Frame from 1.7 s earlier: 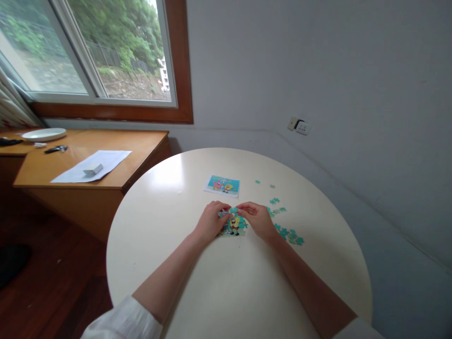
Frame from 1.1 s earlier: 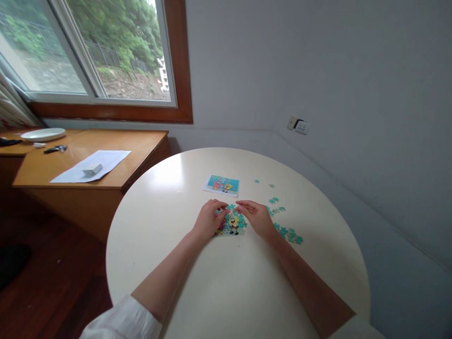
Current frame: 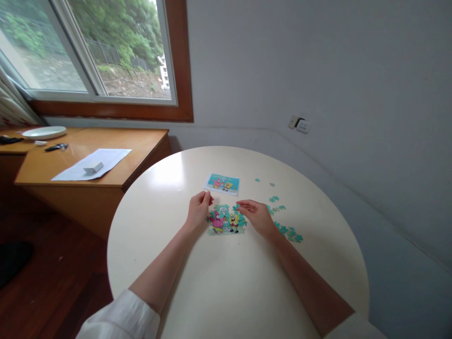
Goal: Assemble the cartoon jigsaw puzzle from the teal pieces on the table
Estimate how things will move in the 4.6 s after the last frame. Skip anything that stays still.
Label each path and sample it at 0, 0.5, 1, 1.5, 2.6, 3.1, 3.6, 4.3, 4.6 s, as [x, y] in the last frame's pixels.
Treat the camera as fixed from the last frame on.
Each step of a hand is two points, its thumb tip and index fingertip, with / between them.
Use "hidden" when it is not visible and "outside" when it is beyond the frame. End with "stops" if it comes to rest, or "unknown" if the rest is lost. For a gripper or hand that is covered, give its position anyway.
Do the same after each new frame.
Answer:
teal jigsaw piece: [236, 208] [235, 209] [232, 212] [227, 212] [210, 217] stops
right hand: [237, 208]/[236, 205] [235, 209]/[234, 205] [231, 213]/[230, 209] [227, 214]/[226, 210] [213, 221]/[208, 221] [213, 222]/[209, 221] [213, 222]/[209, 223] [234, 205]/[229, 205] [260, 195]/[255, 193]

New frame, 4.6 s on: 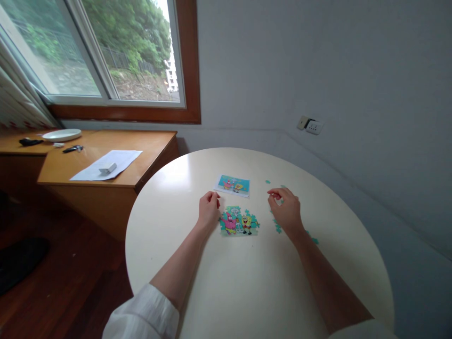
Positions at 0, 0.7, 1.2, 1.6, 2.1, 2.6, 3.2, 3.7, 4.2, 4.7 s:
left hand: [216, 193]/[220, 199] [229, 197]/[219, 206] [240, 208]/[226, 215] [220, 194]/[212, 204] stops
right hand: [272, 197]/[267, 195] [279, 202]/[274, 199] [280, 201]/[274, 198] [277, 206]/[273, 205] [271, 219]/[272, 218] [270, 203]/[271, 204] [284, 200]/[282, 202] [284, 217]/[280, 212] [304, 205]/[295, 202] [295, 212]/[291, 206]

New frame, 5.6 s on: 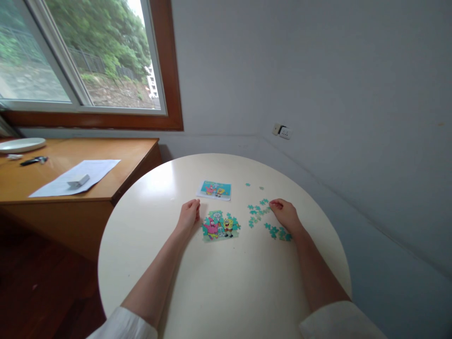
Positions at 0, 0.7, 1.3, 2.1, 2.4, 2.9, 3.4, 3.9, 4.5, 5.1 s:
teal jigsaw piece: hidden hidden hidden [268, 228] [267, 227] [272, 221] [271, 218] [268, 219] [254, 216] [240, 227]
left hand: [201, 200]/[195, 210] [204, 202]/[201, 213] [205, 203]/[200, 214] [206, 203]/[201, 214] [205, 204]/[201, 214] [205, 203]/[200, 214] [205, 203]/[201, 213] [205, 203]/[201, 213] [222, 218]/[221, 218] [221, 223]/[228, 217]
right hand: [270, 205]/[269, 205] [273, 203]/[271, 202] [281, 204]/[278, 203] [269, 233]/[267, 227] [268, 231]/[267, 225] [272, 224]/[273, 221] [272, 221]/[270, 217] [267, 221]/[270, 220] [255, 217]/[252, 214] [241, 224]/[245, 227]

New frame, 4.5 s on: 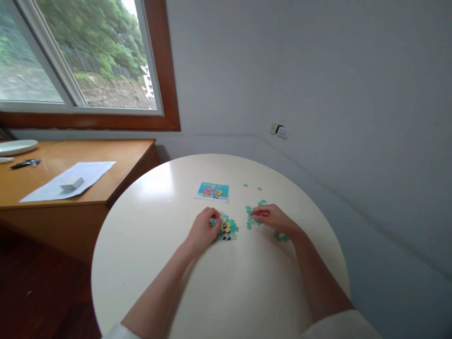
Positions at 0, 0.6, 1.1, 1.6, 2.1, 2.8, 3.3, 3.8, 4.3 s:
teal jigsaw piece: [251, 218] [238, 230] [236, 230] [222, 230] [204, 239] [198, 244] stops
left hand: [219, 220]/[219, 221] [218, 226]/[226, 219] [211, 211]/[214, 211] [201, 204]/[202, 206] stops
right hand: [252, 219]/[249, 216] [239, 227]/[243, 229] [237, 226]/[240, 230] [220, 226]/[225, 229] [205, 237]/[207, 243] [200, 247]/[200, 252] [198, 249]/[201, 252] [200, 248]/[198, 248] [200, 249]/[196, 244]

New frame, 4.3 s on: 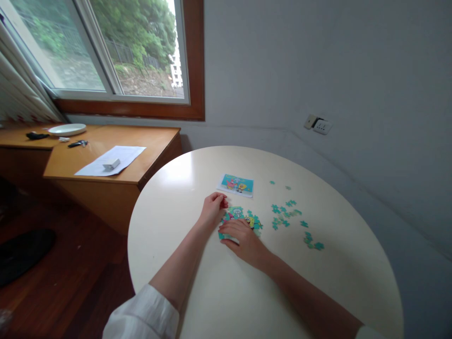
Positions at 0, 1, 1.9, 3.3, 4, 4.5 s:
teal jigsaw piece: [220, 234] [257, 214] [258, 217] [264, 222] [261, 221] [261, 218]
right hand: [222, 239]/[218, 234] [257, 219]/[254, 212] [262, 222]/[256, 216] [264, 221]/[258, 214] [263, 222]/[261, 219] [261, 217]/[262, 216]

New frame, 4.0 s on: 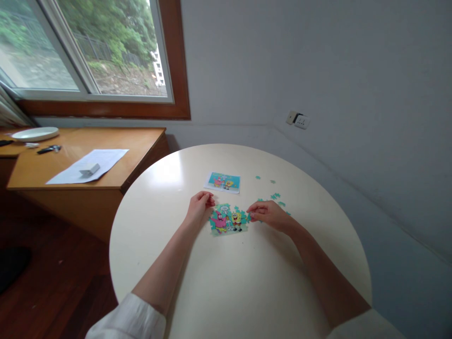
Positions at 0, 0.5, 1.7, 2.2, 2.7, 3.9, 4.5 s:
teal jigsaw piece: [248, 216] [247, 213] [238, 208] [234, 212] [233, 214] [248, 219] [249, 219]
left hand: [211, 194]/[212, 196] [211, 193]/[212, 196] [229, 206]/[227, 209] [230, 210]/[230, 211] [230, 213]/[230, 214] stops
right hand: [249, 216]/[248, 213] [247, 212]/[248, 211] [240, 210]/[241, 207] [234, 216]/[235, 210] [233, 217]/[231, 211] [250, 216]/[251, 217] [249, 217]/[250, 218]

